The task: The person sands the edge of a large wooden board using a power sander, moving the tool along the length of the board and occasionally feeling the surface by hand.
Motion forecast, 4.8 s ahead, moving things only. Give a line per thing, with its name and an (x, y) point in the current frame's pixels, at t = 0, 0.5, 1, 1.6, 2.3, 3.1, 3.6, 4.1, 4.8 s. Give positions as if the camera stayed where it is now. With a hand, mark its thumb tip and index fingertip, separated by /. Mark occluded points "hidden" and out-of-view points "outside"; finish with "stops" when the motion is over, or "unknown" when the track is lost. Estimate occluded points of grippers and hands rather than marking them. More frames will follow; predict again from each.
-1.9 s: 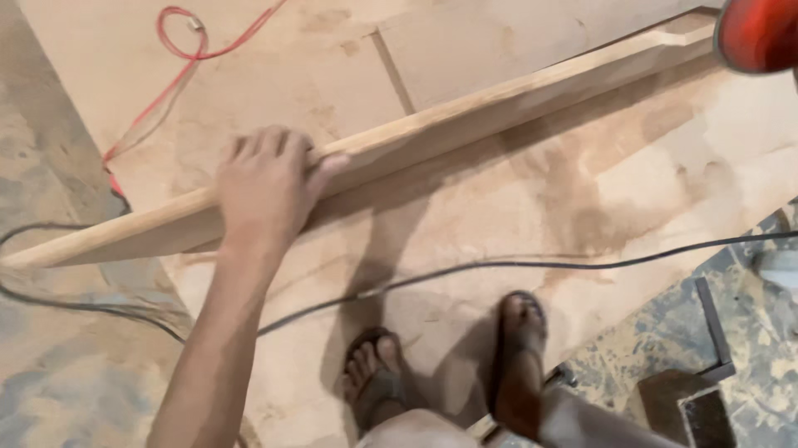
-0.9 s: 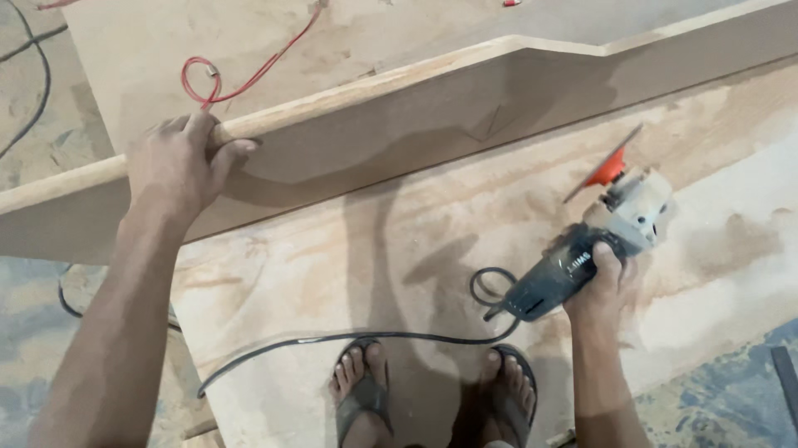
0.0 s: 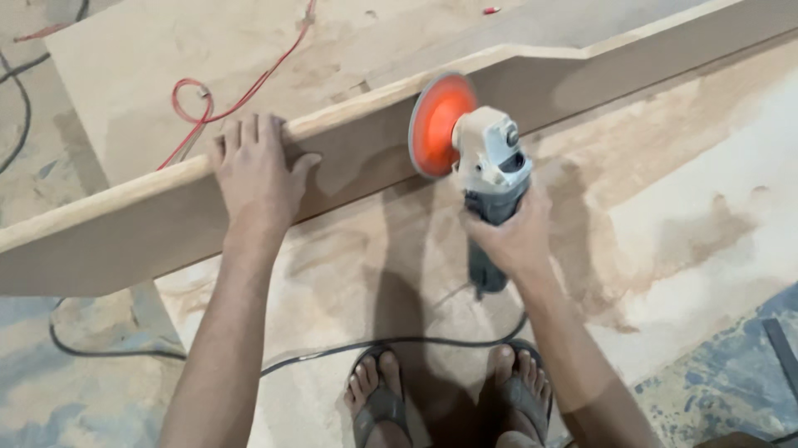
angle grinder with orange sanding disc: (486, 174) (544, 180) (443, 151) (572, 111) (537, 118) (415, 148) (571, 105) (438, 143) (491, 120)
right hand: (470, 207)/(497, 172) (531, 191)/(530, 176) (444, 190)/(475, 148) (538, 139)/(575, 113) (497, 151)/(534, 122) (421, 182)/(454, 138) (525, 132)/(562, 105) (435, 175)/(470, 133) (475, 152)/(511, 120)

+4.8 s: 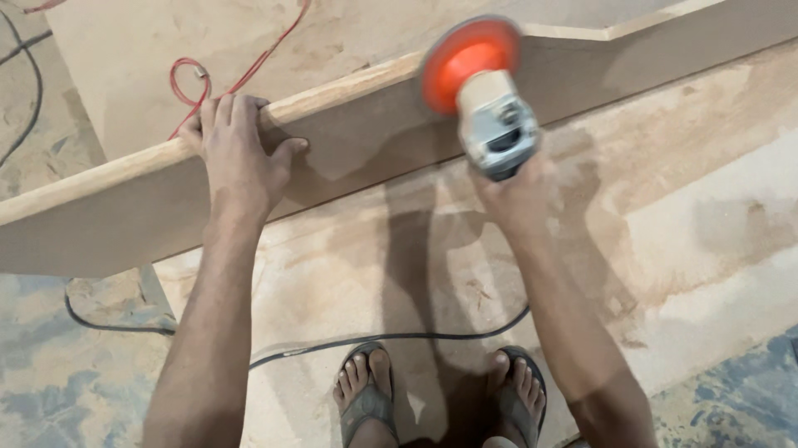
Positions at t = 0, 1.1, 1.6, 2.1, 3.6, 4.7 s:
angle grinder with orange sanding disc: (493, 118) (487, 119) (546, 106) (547, 121) (439, 166) (466, 164)
long notched wooden board: (480, 93) (481, 93) (477, 94) (472, 99) (480, 110) (471, 111)
left hand: (304, 144)/(265, 107) (304, 144)/(265, 107) (306, 146)/(266, 107) (305, 151)/(267, 115) (309, 171)/(277, 136) (307, 172)/(276, 139)
right hand: (473, 153)/(515, 119) (473, 158)/(520, 115) (519, 142)/(563, 105) (513, 169)/(565, 131) (456, 219)/(493, 171) (466, 225)/(499, 151)

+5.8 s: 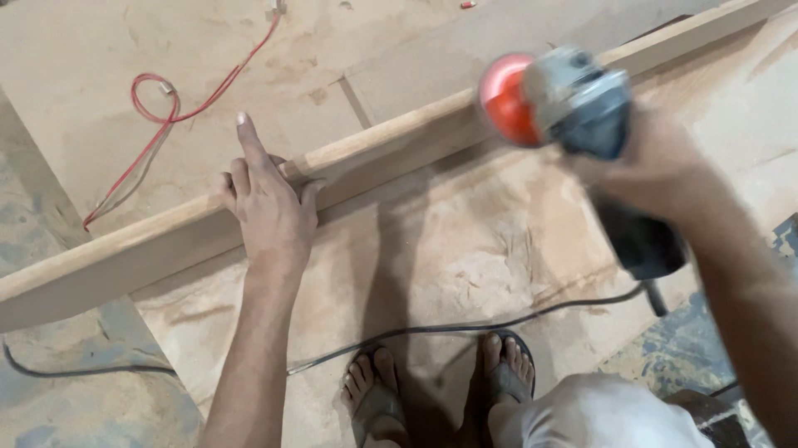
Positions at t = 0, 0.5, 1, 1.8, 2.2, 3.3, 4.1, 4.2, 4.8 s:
angle grinder with orange sanding disc: (591, 131) (541, 136) (601, 152) (363, 152) (487, 116) (407, 165) (438, 165) (538, 155) (618, 145)
long notched wooden board: (480, 124) (473, 128) (465, 110) (450, 97) (446, 99) (464, 106) (469, 117) (463, 127) (468, 116)
left hand: (320, 189)/(233, 123) (317, 190)/(253, 127) (287, 175)/(235, 143) (273, 161)/(228, 119) (274, 164)/(227, 123) (282, 180)/(237, 145) (287, 193)/(245, 162) (287, 198)/(246, 169) (293, 175)/(249, 152)
right hand: (565, 164)/(585, 140) (538, 185)/(567, 143) (604, 157)/(594, 133) (387, 196)/(411, 146) (459, 157)/(500, 123) (426, 215)/(459, 158) (440, 225)/(475, 177) (499, 195)/(525, 167) (573, 165)/(585, 142)

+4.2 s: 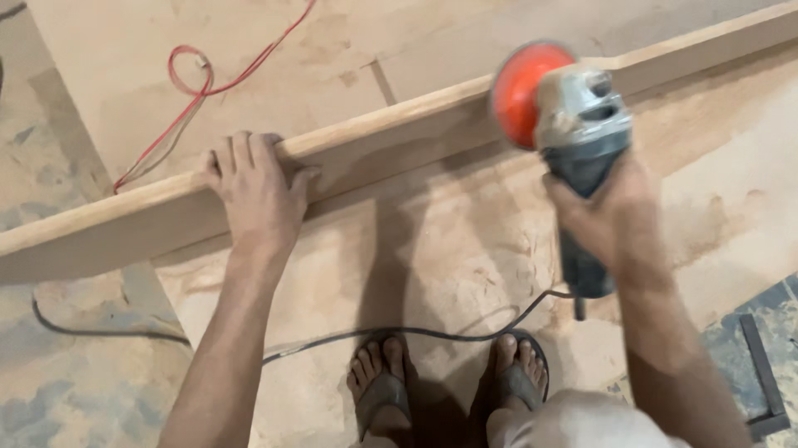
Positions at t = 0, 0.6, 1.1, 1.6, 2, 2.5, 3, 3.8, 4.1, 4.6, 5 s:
angle grinder with orange sanding disc: (579, 143) (669, 138) (649, 142) (470, 148) (358, 157) (508, 116) (431, 131) (519, 125) (403, 158) (476, 144) (572, 121)
long notched wooden board: (499, 112) (505, 100) (499, 98) (409, 127) (438, 102) (480, 86) (502, 81) (506, 84) (511, 88) (505, 92) (501, 85)
left hand: (313, 174)/(275, 140) (320, 150)/(279, 123) (226, 180)/(169, 149) (210, 175)/(153, 142) (212, 172)/(161, 138) (212, 175)/(162, 140) (215, 175)/(161, 157) (266, 162)/(218, 125) (278, 167)/(231, 135) (275, 173)/(236, 144) (273, 161)/(230, 130)
right hand: (532, 184)/(563, 156) (616, 157)/(632, 133) (642, 161)/(637, 136) (468, 144)/(472, 120) (355, 204)/(388, 165) (483, 159)/(523, 130) (433, 180)/(480, 133) (494, 167)/(539, 130) (427, 209)/(461, 148) (484, 202)/(531, 150) (529, 146)/(574, 120)

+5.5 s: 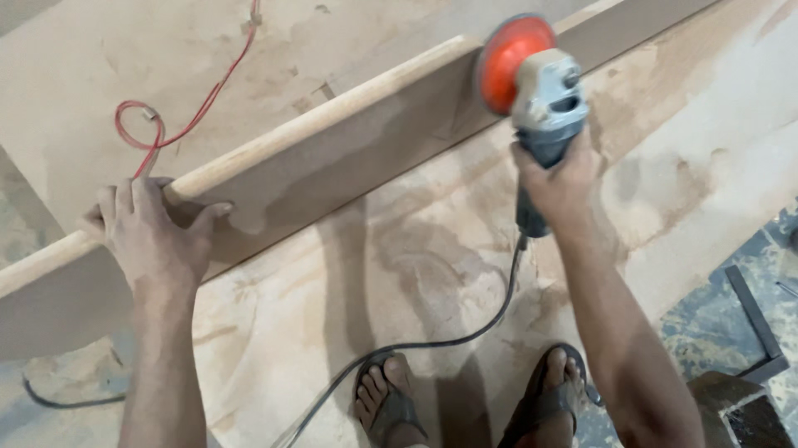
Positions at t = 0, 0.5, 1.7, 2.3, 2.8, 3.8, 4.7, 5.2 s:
angle grinder with orange sanding disc: (544, 115) (517, 241) hidden hidden hidden (498, 254) stops
long notched wooden board: (449, 97) (454, 111) (224, 242) (187, 247) (217, 193) (418, 119) (642, 50) (478, 120)
left hand: (227, 217)/(173, 200) (348, 147)/(312, 132) (136, 269)/(62, 260) outside (177, 270)/(146, 305) (233, 176)/(208, 167) unknown
right hand: (511, 153)/(548, 116) (496, 246)/(515, 233) (263, 188)/(278, 158) (276, 173)/(288, 133) (297, 141)/(313, 114) (278, 192)/(257, 140) (461, 104)/(449, 83) (537, 86)/(545, 57)

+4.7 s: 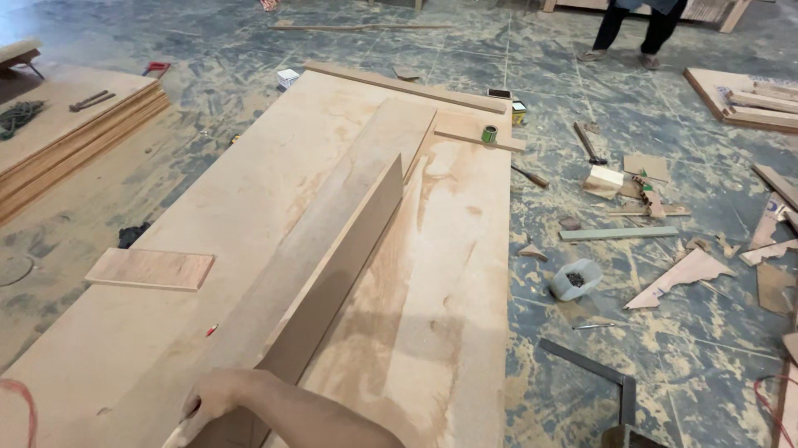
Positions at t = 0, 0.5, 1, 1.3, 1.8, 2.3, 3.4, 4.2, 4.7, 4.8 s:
long notched wooden board: (305, 317) (214, 438) outside outside (210, 444) (228, 433) (232, 434) outside outside outside
right hand: outside/(182, 426) (249, 383)/(249, 359) (217, 390)/(222, 368) (153, 428)/(155, 413) (236, 359)/(238, 344) (294, 334)/(279, 302) (313, 293)/(319, 266) outside outside outside

